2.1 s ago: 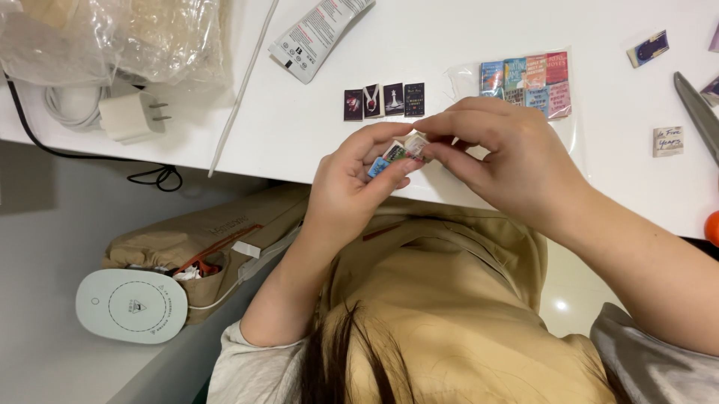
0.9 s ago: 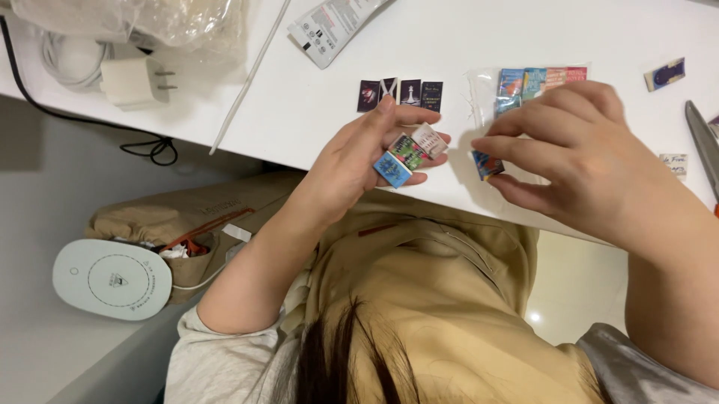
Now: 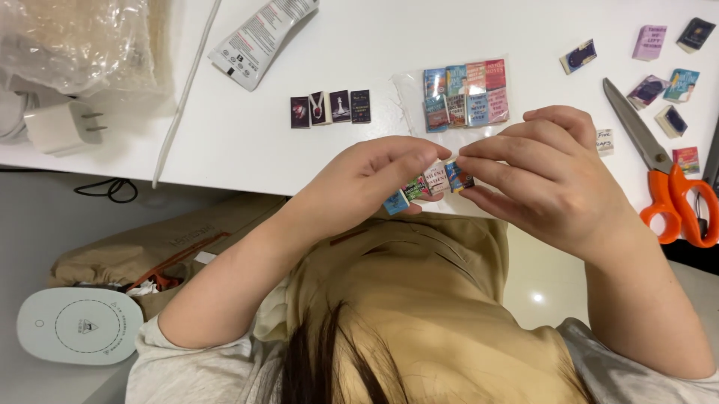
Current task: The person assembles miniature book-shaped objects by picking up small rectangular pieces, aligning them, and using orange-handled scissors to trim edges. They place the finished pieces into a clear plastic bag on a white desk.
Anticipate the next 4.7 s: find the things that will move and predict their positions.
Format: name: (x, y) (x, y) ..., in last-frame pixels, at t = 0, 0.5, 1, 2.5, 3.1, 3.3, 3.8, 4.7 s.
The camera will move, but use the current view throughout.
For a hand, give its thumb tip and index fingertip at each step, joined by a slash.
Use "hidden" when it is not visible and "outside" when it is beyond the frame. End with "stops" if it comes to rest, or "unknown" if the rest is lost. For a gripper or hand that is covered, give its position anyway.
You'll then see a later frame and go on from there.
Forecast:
bunch of colorful miniature books: (417, 189) (441, 183) (474, 233) (417, 182) (421, 180) (420, 180) (406, 133) (413, 34)
blue and orange miniature book: (458, 175) (473, 190) (504, 235) (494, 182) (492, 166) (514, 162) (513, 167) (512, 168)
clear plastic bag of miniature books: (458, 114) (458, 114) (458, 114) (481, 118) (477, 111) (475, 112) (486, 107) (482, 104)
left hand: (428, 153)/(455, 163) (474, 198)/(483, 183) (514, 246)/(513, 242) (451, 186)/(455, 162) (452, 186)/(458, 167) (453, 185)/(459, 166) (438, 129)/(454, 104) (451, 20)/(415, 51)
right hand: (462, 182)/(463, 161) (491, 194)/(488, 180) (535, 241)/(530, 240) (500, 191)/(500, 191) (513, 184)/(494, 181) (521, 187)/(506, 171) (522, 184)/(523, 169) (525, 177)/(534, 169)

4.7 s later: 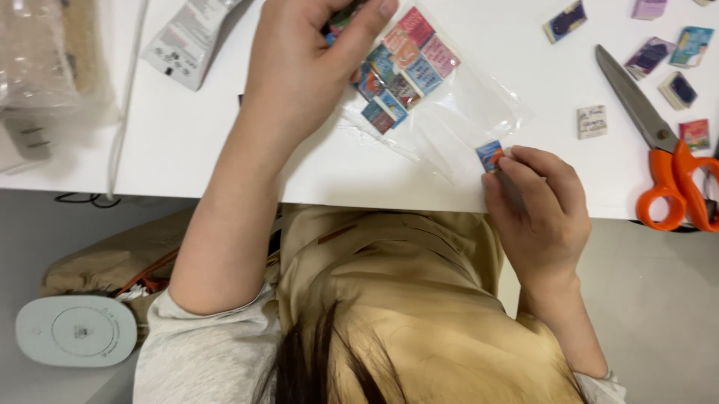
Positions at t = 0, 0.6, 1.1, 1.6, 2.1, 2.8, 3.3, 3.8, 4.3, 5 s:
bunch of colorful miniature books: (342, 20) (347, 95) (339, 84) (327, 89) (335, 86) (331, 85) (335, 84) (462, 167) (448, 180) (455, 164)
blue and orange miniature book: (490, 156) (489, 169) (546, 129) (555, 77) stops
navy miniature book with oval cover design: (679, 90) (679, 90) (679, 90) (679, 90) (679, 90) (704, 88) (682, 144) (547, 168) (526, 167) (521, 179)
left hand: outside/(348, 39) (388, 71)/(402, 49) (371, 73)/(379, 52) (357, 76)/(361, 56) (362, 73)/(368, 57) (358, 71)/(365, 51) (363, 75)/(369, 57) (522, 172)/(533, 146) (500, 183)/(514, 162) (495, 188)/(502, 178)
right hand: (496, 170)/(504, 162) (507, 173)/(519, 174) (585, 117)/(584, 121) (624, 65)/(630, 43) outside (712, 100)/outside (683, 147)/(712, 117) (566, 181)/(584, 151) (546, 176)/(564, 141) (530, 188)/(548, 159)

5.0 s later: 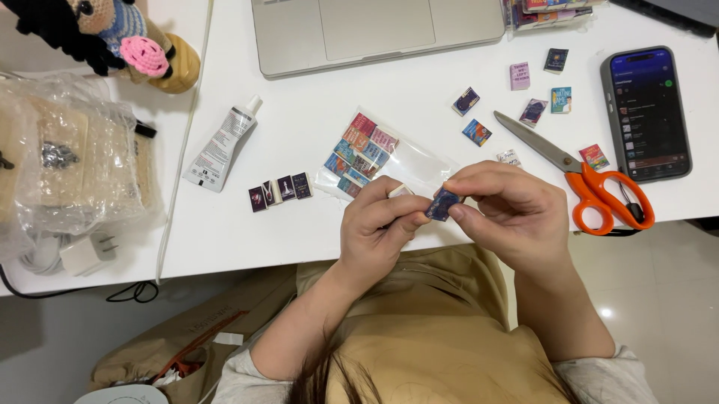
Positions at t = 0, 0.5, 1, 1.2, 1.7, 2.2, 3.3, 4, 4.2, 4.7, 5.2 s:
navy miniature book with oval cover design: (444, 204) (448, 209) (449, 212) (447, 213) (427, 224) (430, 216) (432, 212) (440, 199) (483, 111) (486, 104) (486, 104)
left hand: (424, 213)/(429, 205) (428, 222)/(428, 204) (425, 222)/(429, 209) (427, 222)/(430, 209) (418, 231)/(421, 217) (416, 220)/(424, 206) (426, 210)/(431, 202) (431, 225)/(430, 196) (421, 229)/(416, 195) (408, 216)/(407, 194) (406, 207)/(406, 188)
right hand: (445, 208)/(447, 187) (453, 210)/(454, 189) (453, 214)/(454, 190) (453, 216)/(454, 190) (440, 223)/(439, 197) (445, 214)/(446, 190) (446, 205)/(444, 183) (459, 177)/(454, 167) (498, 104)/(491, 81) (581, 95)/(556, 72) (528, 87)/(520, 63)

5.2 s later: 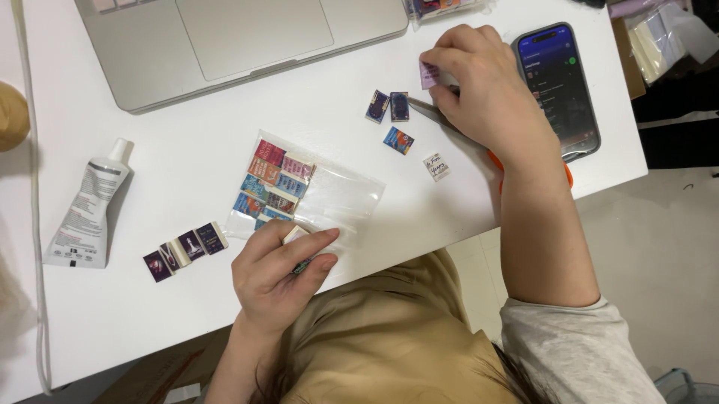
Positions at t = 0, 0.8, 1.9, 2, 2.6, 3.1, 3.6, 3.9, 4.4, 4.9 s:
bunch of colorful miniature books: (298, 258) (295, 267) (287, 281) (288, 280) (282, 289) (282, 291) (294, 287) (296, 287) (296, 289) (303, 283)
lilac miniature book: (429, 74) (334, 242) (335, 258) (325, 260) (335, 264) (337, 264) (342, 266) (347, 267) (349, 275) (346, 283)
left hand: (329, 256)/(325, 232) (329, 257)/(315, 240) (321, 261)/(317, 253) (321, 261)/(318, 254) (332, 284)/(322, 272) (332, 286)/(321, 279) (338, 278)/(331, 272) (338, 277)/(334, 270) (340, 282)/(344, 271) (343, 285)/(341, 268)
right hand: (438, 87)/(426, 61) (338, 252)/(324, 206) (333, 257)/(327, 260) (329, 256)/(321, 267) (326, 285)/(318, 256) (329, 288)/(321, 250) (345, 261)/(337, 261) (354, 255)/(340, 254) (343, 304)/(327, 271) (333, 317)/(309, 294)

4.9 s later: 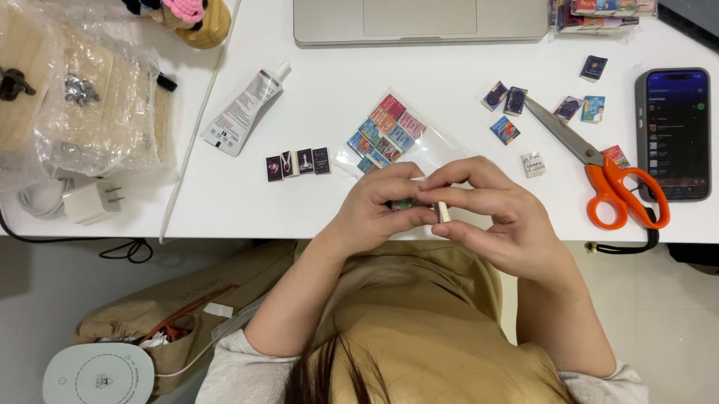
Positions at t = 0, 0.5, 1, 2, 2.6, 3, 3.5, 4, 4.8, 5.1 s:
bunch of colorful miniature books: (402, 204) (353, 142) (382, 138) (374, 161) (377, 163) (377, 159) (375, 162) (377, 161) stops
clear plastic bag of miniature books: (402, 143) (409, 153) (416, 155) (420, 168) (423, 166) (423, 166) (425, 163) stops
lilac miniature book: (443, 212) (499, 183) (453, 192) (451, 186) (415, 195) (470, 182) (475, 203) (475, 191) (486, 197) (481, 197)
brown miniature book with white lettering: (386, 149) (389, 153) (395, 158) (405, 167) stops
left hand: (436, 216)/(439, 201) (375, 153)/(379, 134) (403, 142)/(387, 129) (387, 172)/(401, 133) (384, 170)/(398, 135) (383, 165)/(400, 130) (384, 165)/(401, 127) (386, 166)/(400, 123) (389, 157)/(404, 136) (388, 159)/(404, 135)
right hand: (433, 226)/(423, 197) (502, 180)/(506, 179) (456, 203)/(459, 190) (452, 197)/(458, 189) (428, 201)/(425, 200) (473, 193)/(477, 189) (488, 214)/(484, 208) (483, 199)/(484, 195) (487, 206)/(494, 203) (485, 206)/(489, 202)

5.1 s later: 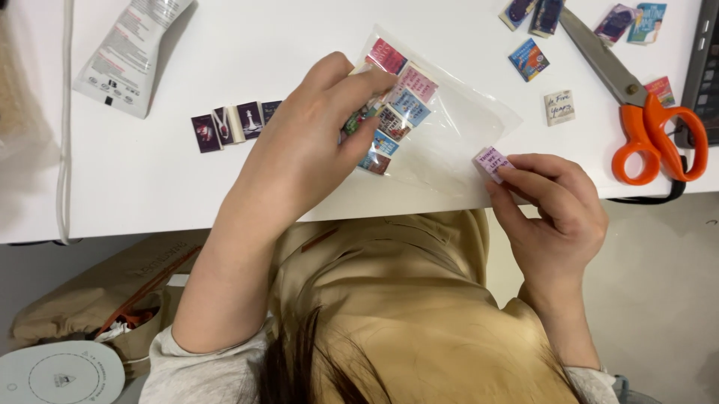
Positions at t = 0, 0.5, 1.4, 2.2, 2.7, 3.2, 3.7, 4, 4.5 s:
lilac miniature book: (492, 164) (473, 164) hidden hidden (470, 132) (473, 144) (470, 156) (422, 135) (425, 135)
brown miniature book with white lettering: (393, 123) (393, 123) (393, 123) (402, 127) (447, 122) stops
left hand: (370, 122)/(392, 83) (358, 126)/(389, 74) (355, 133)/(397, 98) (361, 138)/(404, 96) (359, 138)/(403, 96) (361, 133)/(403, 95) (354, 131)/(400, 97) (358, 133)/(401, 96) (363, 132)/(400, 99)
right hand: (497, 175)/(504, 172) (483, 175)/(490, 172) (484, 149)/(428, 135) (488, 159)/(416, 146) (510, 172)/(459, 141) (495, 184)/(454, 169) (515, 194)/(463, 180) (485, 171)/(434, 151) (475, 165)/(420, 161)

